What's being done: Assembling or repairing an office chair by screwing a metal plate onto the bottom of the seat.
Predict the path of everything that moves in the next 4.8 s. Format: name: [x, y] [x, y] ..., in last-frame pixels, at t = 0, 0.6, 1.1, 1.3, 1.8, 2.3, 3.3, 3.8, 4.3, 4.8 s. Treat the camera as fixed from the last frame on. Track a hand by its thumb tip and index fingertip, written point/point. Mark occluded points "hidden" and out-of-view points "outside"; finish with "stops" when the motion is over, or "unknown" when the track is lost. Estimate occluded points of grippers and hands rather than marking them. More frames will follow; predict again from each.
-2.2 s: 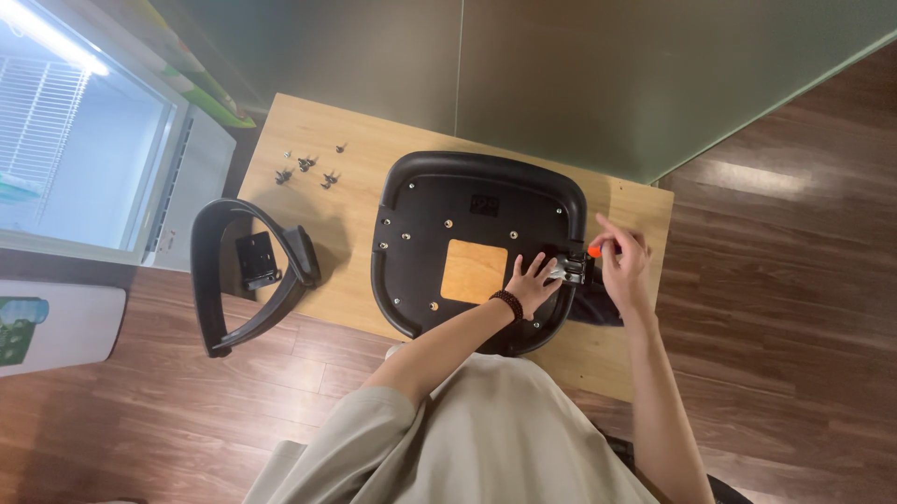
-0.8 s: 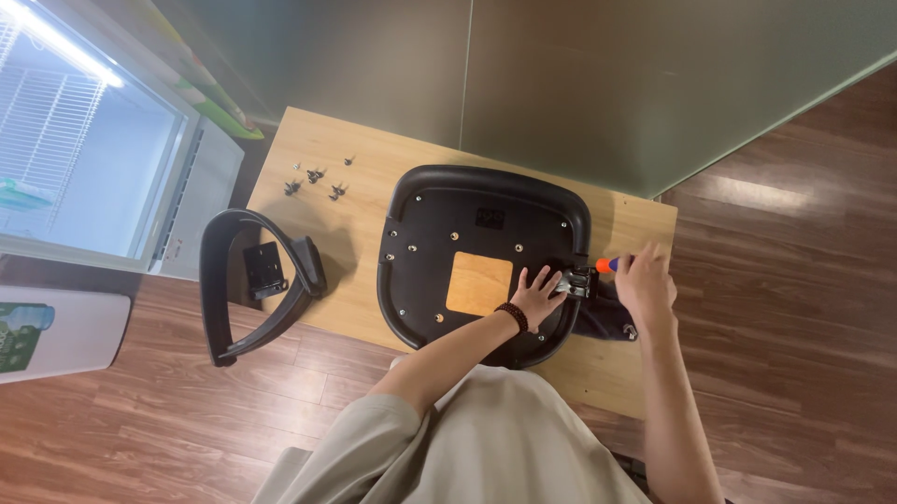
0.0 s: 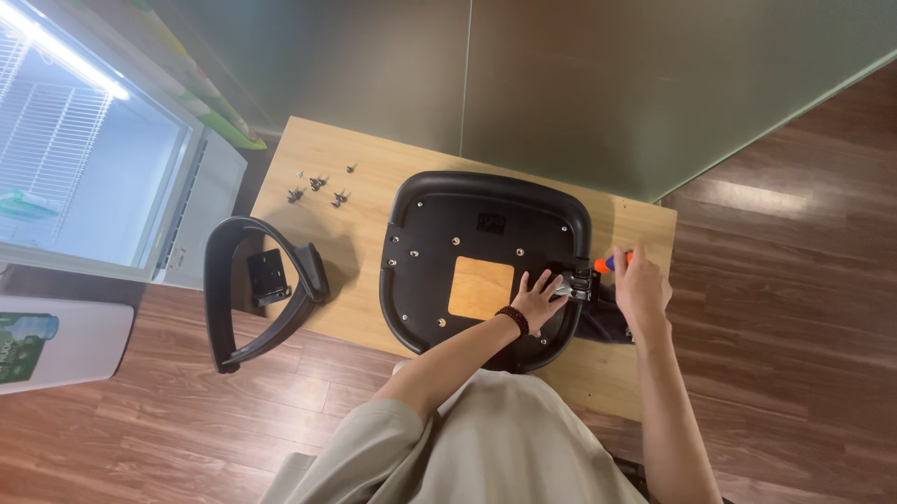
right hand: [615, 251]/[627, 263] [619, 261]/[617, 246] [634, 256]/[646, 239] [636, 262]/[665, 230] [609, 248]/[613, 238] [614, 252]/[626, 266] [615, 262]/[631, 251] [615, 266]/[634, 251] [608, 264]/[613, 252] [616, 270]/[625, 258]

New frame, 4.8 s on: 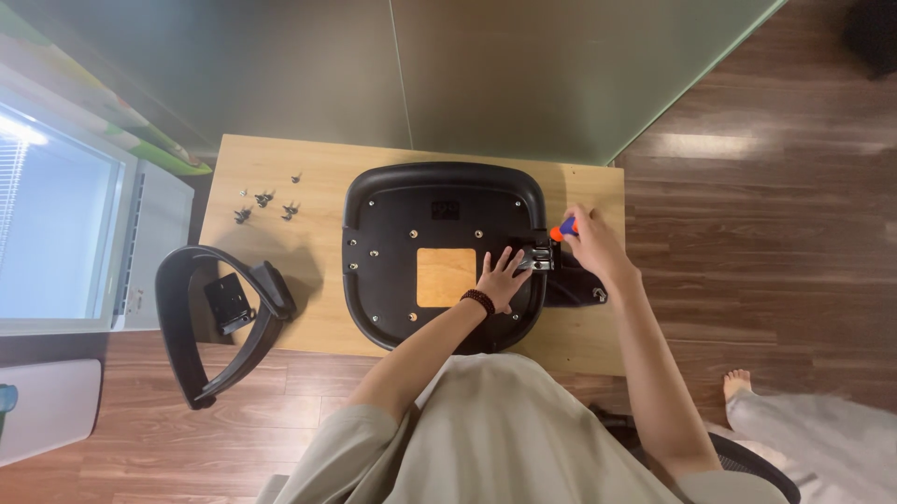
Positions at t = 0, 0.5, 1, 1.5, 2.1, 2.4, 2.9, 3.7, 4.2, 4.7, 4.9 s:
orange and blue screwdriver: [561, 231] [560, 231] [561, 235] [564, 232] [560, 229] [564, 232] [565, 228] [566, 232] [580, 245] [526, 239] [501, 239]
left hand: [508, 314]/[530, 268] [508, 313]/[531, 269] [508, 313]/[531, 268] [508, 313]/[531, 268] [508, 313]/[531, 268] [508, 313]/[531, 269] [509, 311]/[532, 266] [525, 260]/[538, 246] [533, 243]/[537, 236] [415, 201]/[413, 199] [339, 206]/[336, 204]
right hand: [567, 232]/[574, 218] [556, 231]/[558, 210] [567, 216]/[576, 222] [563, 213]/[563, 211] [568, 221]/[570, 203] [565, 218]/[565, 209] [573, 225]/[573, 198] [578, 244]/[561, 232] [585, 253]/[582, 240] [529, 244]/[530, 229] [504, 245]/[504, 230]

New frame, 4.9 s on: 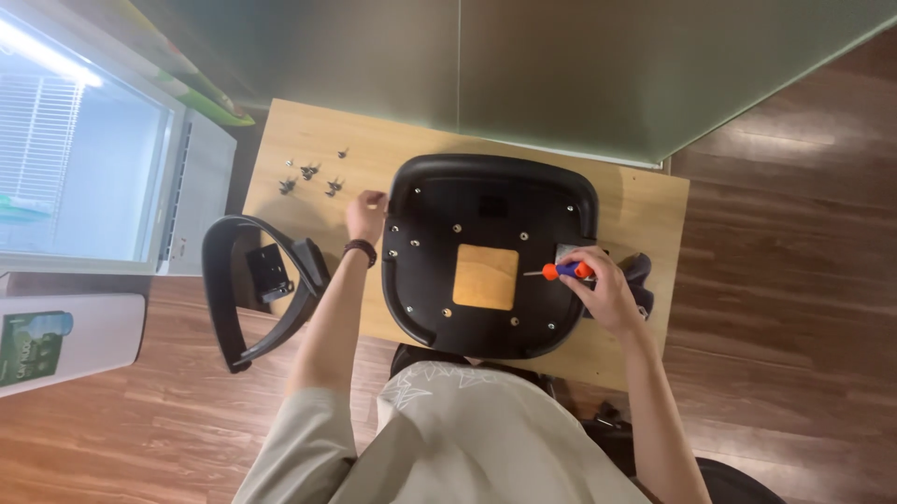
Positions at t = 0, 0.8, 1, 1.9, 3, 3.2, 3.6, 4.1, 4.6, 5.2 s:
orange and blue screwdriver: [559, 272] [544, 261] [576, 264] [632, 285] [628, 294] [626, 296] [630, 293] [626, 297] stops
left hand: [386, 197]/[383, 193] [367, 176]/[369, 173] [392, 179]/[398, 167] [517, 349]/[548, 307] [516, 338]/[546, 308] stops
right hand: [562, 278]/[565, 262] [548, 268]/[554, 253] [577, 267]/[594, 251] [638, 281]/[653, 273] [632, 292]/[644, 281] [632, 293]/[645, 282] [636, 289]/[649, 277] [630, 294]/[647, 285] [629, 291]/[646, 283] [622, 284]/[639, 281]

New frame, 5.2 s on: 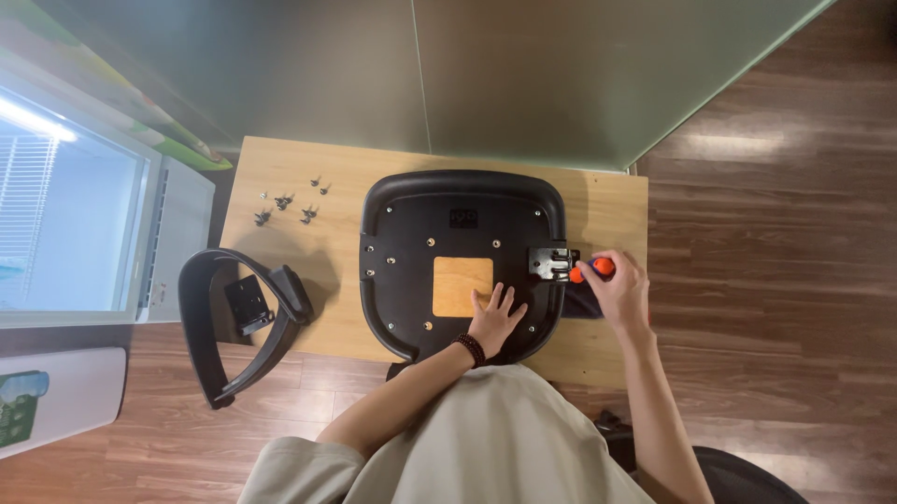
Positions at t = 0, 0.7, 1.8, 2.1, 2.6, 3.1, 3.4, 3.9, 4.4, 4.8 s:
right hand: [581, 263]/[597, 258] [584, 263]/[599, 260] [571, 284]/[584, 277] [592, 283]/[605, 275] [593, 283]/[606, 274] [573, 267]/[579, 245] [586, 260]/[603, 260] [597, 285]/[594, 261] [573, 271]/[569, 257] [584, 265]/[599, 251]

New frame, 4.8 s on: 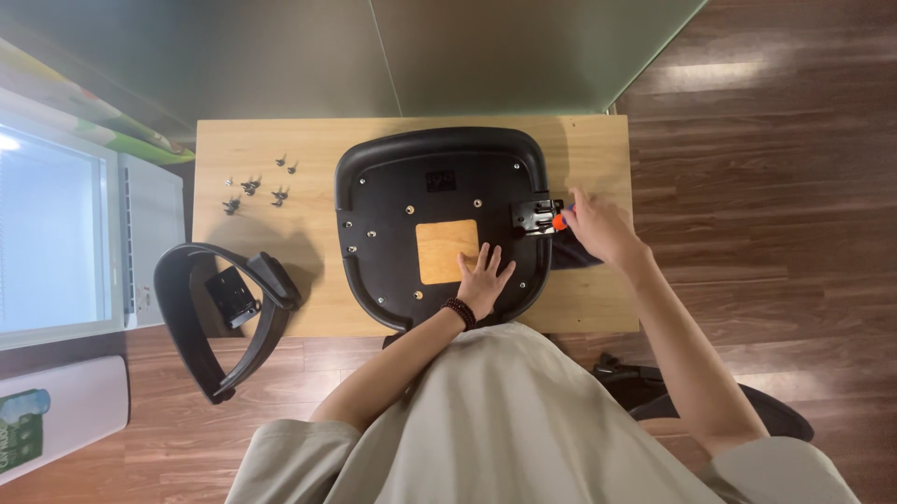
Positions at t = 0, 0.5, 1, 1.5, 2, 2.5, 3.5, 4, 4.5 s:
right hand: [568, 212]/[583, 195] [569, 206]/[588, 198] [575, 201]/[601, 191] [570, 208]/[601, 197] [554, 220]/[586, 193] [568, 218]/[585, 197] [563, 204]/[568, 193] [570, 204]/[585, 211] [561, 212]/[574, 206]

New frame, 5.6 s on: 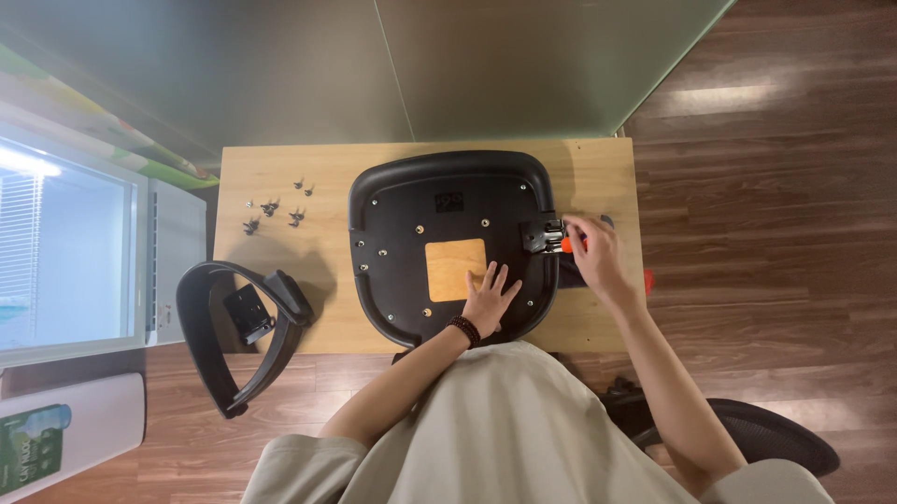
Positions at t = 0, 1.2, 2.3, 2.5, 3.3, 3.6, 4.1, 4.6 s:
orange and blue screwdriver: [570, 244] [574, 235] [572, 235] [572, 239] [577, 233] [573, 236] [582, 234] [592, 234]
left hand: [498, 330]/[520, 280] [499, 330]/[521, 281] [500, 329]/[521, 281] [501, 330]/[521, 281] [499, 329]/[519, 280] [502, 324]/[523, 276] [545, 280]/[559, 251] [548, 260]/[559, 243]
right hand: [568, 227]/[568, 218] [558, 238]/[563, 225] [566, 237]/[564, 220] [563, 224]/[567, 221] [584, 238]/[588, 211] [573, 228]/[579, 217] [581, 233]/[582, 214] [592, 233]/[596, 216]

